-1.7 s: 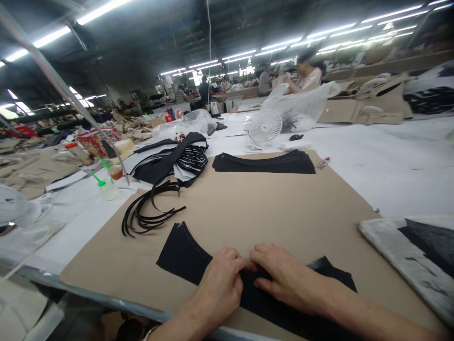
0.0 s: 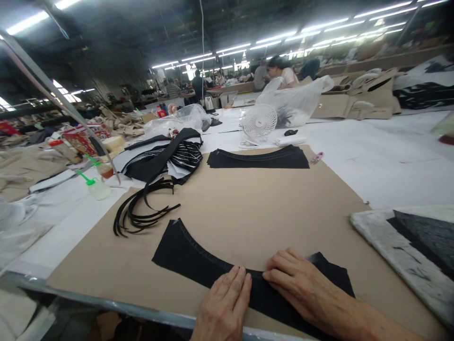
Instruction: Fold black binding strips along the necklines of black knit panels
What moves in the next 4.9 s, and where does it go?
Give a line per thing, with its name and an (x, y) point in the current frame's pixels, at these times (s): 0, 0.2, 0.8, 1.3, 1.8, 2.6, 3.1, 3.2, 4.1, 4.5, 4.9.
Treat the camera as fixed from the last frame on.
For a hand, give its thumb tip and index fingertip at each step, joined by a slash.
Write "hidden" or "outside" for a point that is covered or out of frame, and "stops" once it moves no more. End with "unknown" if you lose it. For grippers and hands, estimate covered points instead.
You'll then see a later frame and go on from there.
black knit panel with bound neckline: (257, 295) (259, 296) (256, 296) (250, 292) (270, 302) (260, 297) stops
left hand: (234, 299)/(251, 279) (235, 302)/(252, 281) (231, 305)/(250, 283) (231, 294)/(231, 265) (256, 278)/(267, 268) (273, 281)/(287, 289) (278, 298)/(290, 277) (277, 298)/(289, 278) (295, 287)/(321, 286) (298, 301)/(314, 284) (298, 301)/(318, 281)
right hand: (273, 281)/(269, 290) (276, 281)/(267, 284) (276, 284)/(260, 289) (276, 283)/(259, 287) (288, 284)/(285, 278) (299, 282)/(298, 288) (306, 286)/(297, 289) (308, 288)/(298, 289) (328, 287)/(322, 286) (333, 287)/(330, 293) (341, 287)/(328, 286)

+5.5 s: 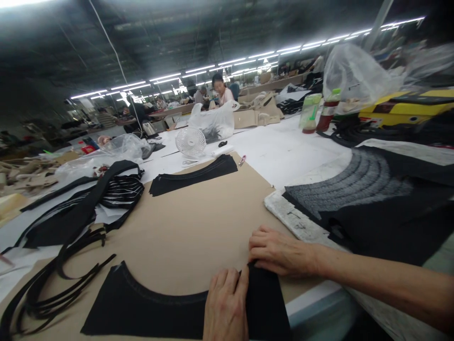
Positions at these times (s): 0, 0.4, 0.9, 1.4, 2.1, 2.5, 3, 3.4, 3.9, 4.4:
black knit panel with bound neckline: (195, 314) (197, 312) (199, 312) (201, 311) (197, 314) (196, 313) (200, 307) (199, 305) (197, 309) (200, 310)
left hand: (232, 293)/(247, 265) (232, 290)/(249, 267) (238, 294)/(251, 263) (242, 292)/(256, 262) (242, 288)/(254, 263) (242, 276)/(252, 277) (255, 259)/(261, 265) (249, 255)/(257, 262) (243, 272)/(256, 271) (243, 290)/(256, 265)
right hand: (258, 264)/(255, 266) (261, 261)/(260, 264) (265, 258)/(261, 266) (268, 257)/(260, 265) (277, 265)/(256, 261) (278, 274)/(263, 273) (281, 279)/(270, 280) (281, 279)/(267, 276) (277, 280)/(271, 278) (266, 258)/(264, 265)

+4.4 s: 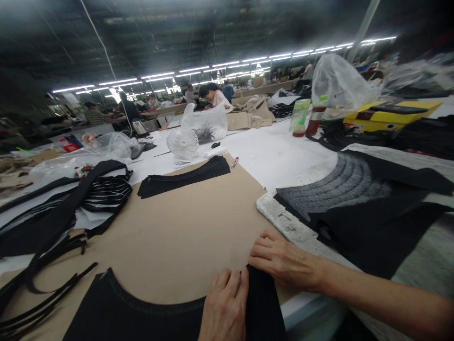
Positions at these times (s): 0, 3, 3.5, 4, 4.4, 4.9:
black knit panel with bound neckline: (188, 320) outside (22, 281) (42, 214) (129, 155) (142, 156)
left hand: (234, 295)/(247, 268) (129, 287)/(129, 265) unknown

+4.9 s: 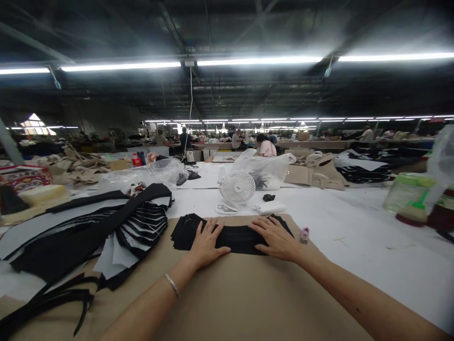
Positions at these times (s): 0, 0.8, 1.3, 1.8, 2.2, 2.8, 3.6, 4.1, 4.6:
left hand: (226, 246)/(223, 223) (236, 260)/(232, 247) unknown
right hand: (259, 244)/(249, 227) (386, 337)/(361, 319) unknown

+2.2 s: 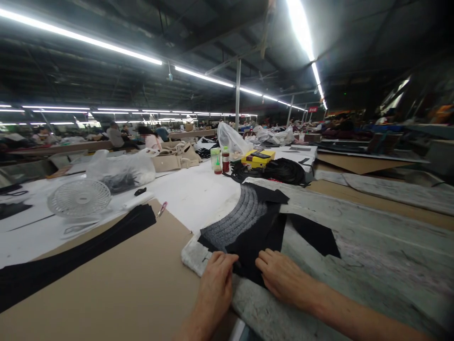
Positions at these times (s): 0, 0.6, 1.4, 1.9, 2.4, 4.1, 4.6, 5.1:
black knit panel with glue-coated neckline: (268, 235) (266, 235) (267, 234) (283, 236) (290, 235) (392, 202) outside hidden
left hand: (228, 269)/(241, 262) (223, 271)/(236, 265) (224, 273)/(234, 259) (234, 270)/(238, 253) (245, 255)/(253, 259) (272, 297)/(271, 281) outside unknown
right hand: (267, 275)/(261, 275) (248, 275)/(241, 272) (260, 271)/(256, 276) (281, 280)/(280, 290) (286, 279)/(283, 289) (356, 161)/(353, 169) outside unknown

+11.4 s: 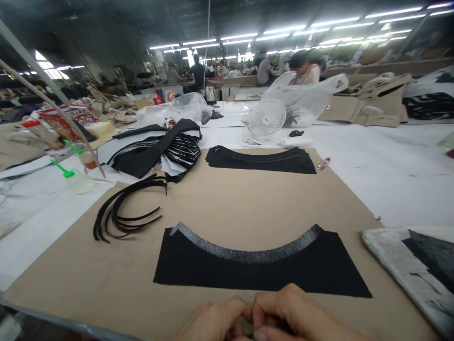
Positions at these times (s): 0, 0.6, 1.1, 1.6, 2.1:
black binding strip: (250, 329) (238, 269) (234, 270) (244, 293) (232, 289)
left hand: (247, 338)/(248, 328) (237, 264)/(238, 272) (237, 250)/(239, 263) (238, 292)/(241, 294) (230, 303)/(237, 292)

